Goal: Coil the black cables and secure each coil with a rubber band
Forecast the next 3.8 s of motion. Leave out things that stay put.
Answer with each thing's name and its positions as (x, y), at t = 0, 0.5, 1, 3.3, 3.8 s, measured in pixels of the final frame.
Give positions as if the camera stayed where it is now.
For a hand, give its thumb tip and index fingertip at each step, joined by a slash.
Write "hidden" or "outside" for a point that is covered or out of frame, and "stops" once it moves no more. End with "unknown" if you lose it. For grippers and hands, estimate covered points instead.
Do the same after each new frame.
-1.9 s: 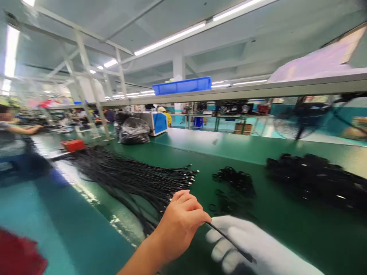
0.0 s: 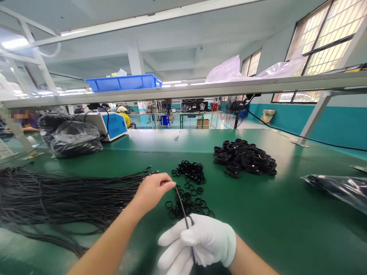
black cable: (183, 210) (202, 208) (186, 238) (178, 242) (178, 239)
right hand: (188, 234)/(164, 237) (206, 178)/(197, 175) (185, 227)/(167, 230) (177, 236)/(169, 233) (165, 235)/(162, 232)

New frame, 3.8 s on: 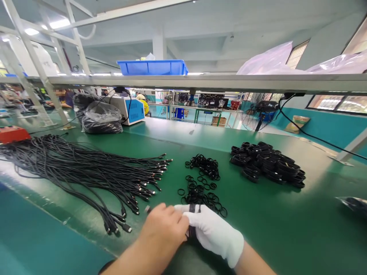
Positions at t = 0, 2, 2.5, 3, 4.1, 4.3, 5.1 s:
black cable: (193, 222) hidden (207, 248) (194, 240) (191, 226) (192, 224) (191, 222)

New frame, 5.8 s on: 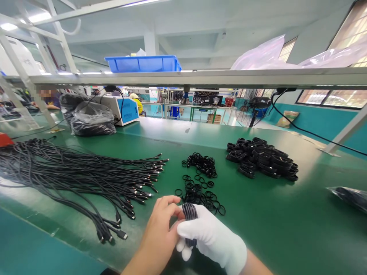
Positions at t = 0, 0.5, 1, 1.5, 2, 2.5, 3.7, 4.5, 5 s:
black cable: (190, 221) (191, 224) (201, 209) (206, 199) (196, 206) (202, 216) (211, 218) (210, 219) (197, 209)
black rubber band: hidden hidden hidden (182, 200) (187, 214) (189, 221) (203, 226) (209, 216) hidden
left hand: (178, 222)/(182, 225) (178, 209)/(183, 212) (170, 193)/(175, 192) (180, 196)/(179, 201) (183, 212)/(181, 216) (180, 228)/(186, 220) unknown
right hand: (178, 231)/(172, 228) (182, 242)/(176, 238) (189, 211)/(185, 206) (192, 199)/(194, 192) (191, 212)/(190, 207) (194, 236)/(183, 210) (209, 250)/(196, 213) (215, 238)/(184, 208) (189, 221)/(188, 201)

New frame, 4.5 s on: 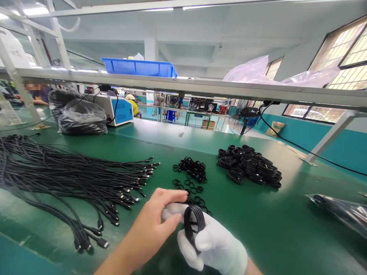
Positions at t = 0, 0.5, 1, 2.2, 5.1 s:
black cable: (194, 225) (183, 215) (179, 220) (177, 218) hidden
black rubber band: (193, 223) hidden hidden (176, 221) hidden
left hand: (179, 215)/(186, 200) (180, 200)/(179, 198) (183, 217)/(176, 221) (168, 203)/(174, 202) (134, 222)/(145, 220)
right hand: (197, 246)/(170, 214) (174, 228)/(175, 207) (174, 231)/(172, 218) (185, 212)/(171, 208) (149, 257)/(138, 265)

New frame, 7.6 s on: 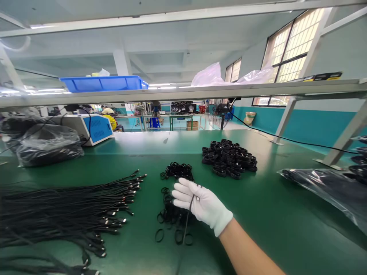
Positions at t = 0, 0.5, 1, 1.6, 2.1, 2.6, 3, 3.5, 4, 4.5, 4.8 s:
black cable: (188, 218) (177, 234) (175, 226) (178, 218) (162, 273) (170, 227) (162, 253) (160, 261) (167, 262) (172, 249) (174, 260)
right hand: (189, 184)/(180, 182) (174, 237)/(152, 234) (171, 214)/(165, 214) (177, 200)/(173, 200) (157, 274)/outside (168, 209)/(160, 203) (150, 242)/(143, 245) (149, 257)/(138, 271) (166, 258)/outside outside outside

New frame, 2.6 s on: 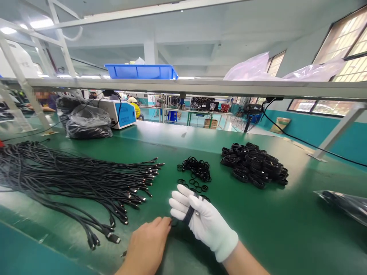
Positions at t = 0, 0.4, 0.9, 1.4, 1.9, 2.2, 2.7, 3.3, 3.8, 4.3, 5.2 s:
black cable: (189, 215) (181, 236) (179, 242) (187, 245) (194, 235) (195, 245) (198, 256) (194, 257) (182, 243) (181, 228) (175, 235)
left hand: (163, 225)/(168, 229) (173, 237)/(170, 234) (165, 206)/(171, 209) (181, 225)/(177, 223) (188, 236)/(185, 233) (185, 239)/(184, 240) (178, 248)/(190, 247) (187, 245)/(201, 241) (174, 227)/(190, 234) (176, 218)/(179, 215) (164, 225)/(178, 223)
right hand: (192, 197)/(182, 190) (173, 222)/(164, 223) (170, 235)/(158, 243) (188, 241)/(171, 256) (196, 265)/(183, 269) outside/(183, 268) (190, 265)/(173, 263) (189, 274)/(172, 266) outside/(173, 206) (171, 251)/(164, 242) (164, 266)/(161, 252)

